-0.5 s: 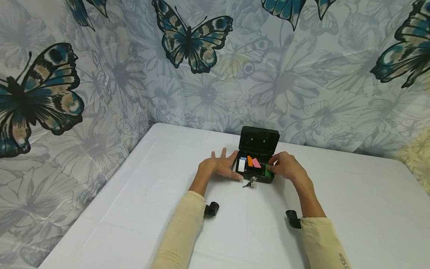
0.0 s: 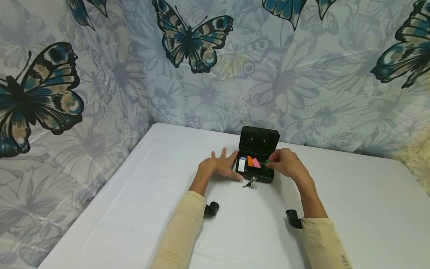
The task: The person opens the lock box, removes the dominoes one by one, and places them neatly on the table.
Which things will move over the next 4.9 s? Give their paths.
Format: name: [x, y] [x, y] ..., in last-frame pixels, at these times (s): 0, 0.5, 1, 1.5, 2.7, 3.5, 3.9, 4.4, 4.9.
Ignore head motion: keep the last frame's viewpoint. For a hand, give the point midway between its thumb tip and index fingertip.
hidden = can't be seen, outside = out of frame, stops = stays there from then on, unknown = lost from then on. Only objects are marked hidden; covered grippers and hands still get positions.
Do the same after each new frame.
green domino: [267, 165] [267, 160] [271, 158] [275, 156] [301, 161] [311, 173] [309, 175] stops
right hand: [275, 165] [275, 156] [276, 154] [285, 153] [310, 157] [319, 170] stops

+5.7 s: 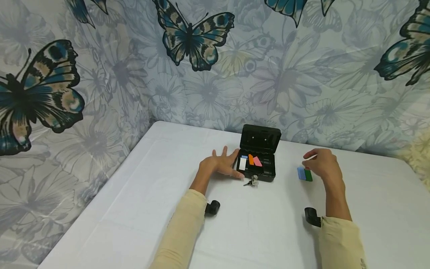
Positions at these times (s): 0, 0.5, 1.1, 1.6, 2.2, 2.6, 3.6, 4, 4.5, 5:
right hand: [310, 162] [290, 157] [270, 157] [266, 158] [263, 159] [262, 159] unknown

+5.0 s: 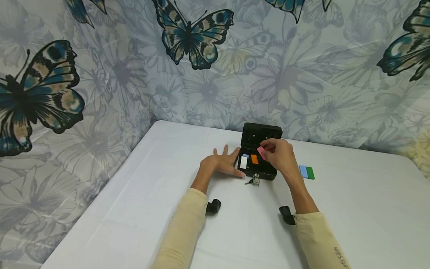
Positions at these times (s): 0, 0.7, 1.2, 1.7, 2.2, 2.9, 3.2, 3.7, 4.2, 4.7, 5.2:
pink domino: [262, 152] [270, 151] [285, 150] [299, 151] [315, 163] [318, 173] stops
right hand: [268, 148] [277, 148] [291, 145] [307, 147] [322, 160] [326, 171] [326, 172] [326, 172] [326, 164] [309, 158] [292, 156]

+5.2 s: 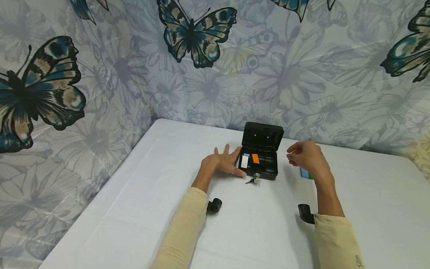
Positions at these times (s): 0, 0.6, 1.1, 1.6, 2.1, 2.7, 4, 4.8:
orange domino: [255, 158] [255, 158] [255, 158] [254, 158] [253, 158] [253, 157] [257, 151] [264, 150]
right hand: [294, 156] [272, 154] [265, 155] [261, 157] [260, 157] [258, 156] [265, 150] [272, 148]

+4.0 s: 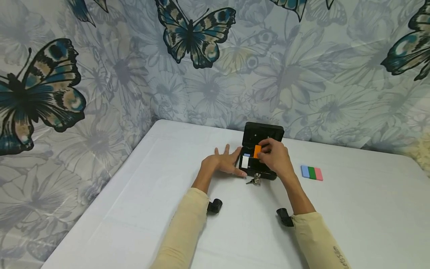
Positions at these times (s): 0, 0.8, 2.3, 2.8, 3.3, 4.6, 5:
orange domino: [257, 152] [264, 150] [279, 148] [290, 145] [302, 146] [326, 174] [325, 175]
right hand: [265, 150] [272, 148] [289, 144] [299, 142] [312, 143] [337, 173] [336, 175]

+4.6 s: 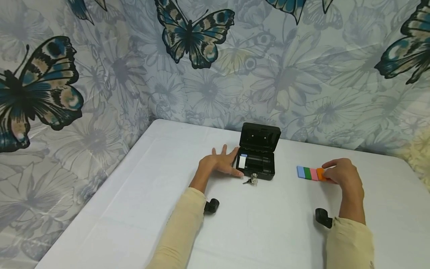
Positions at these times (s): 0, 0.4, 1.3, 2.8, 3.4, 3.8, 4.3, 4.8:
right hand: [332, 173] [331, 175] [329, 171] [272, 152] [255, 151] [251, 155] stops

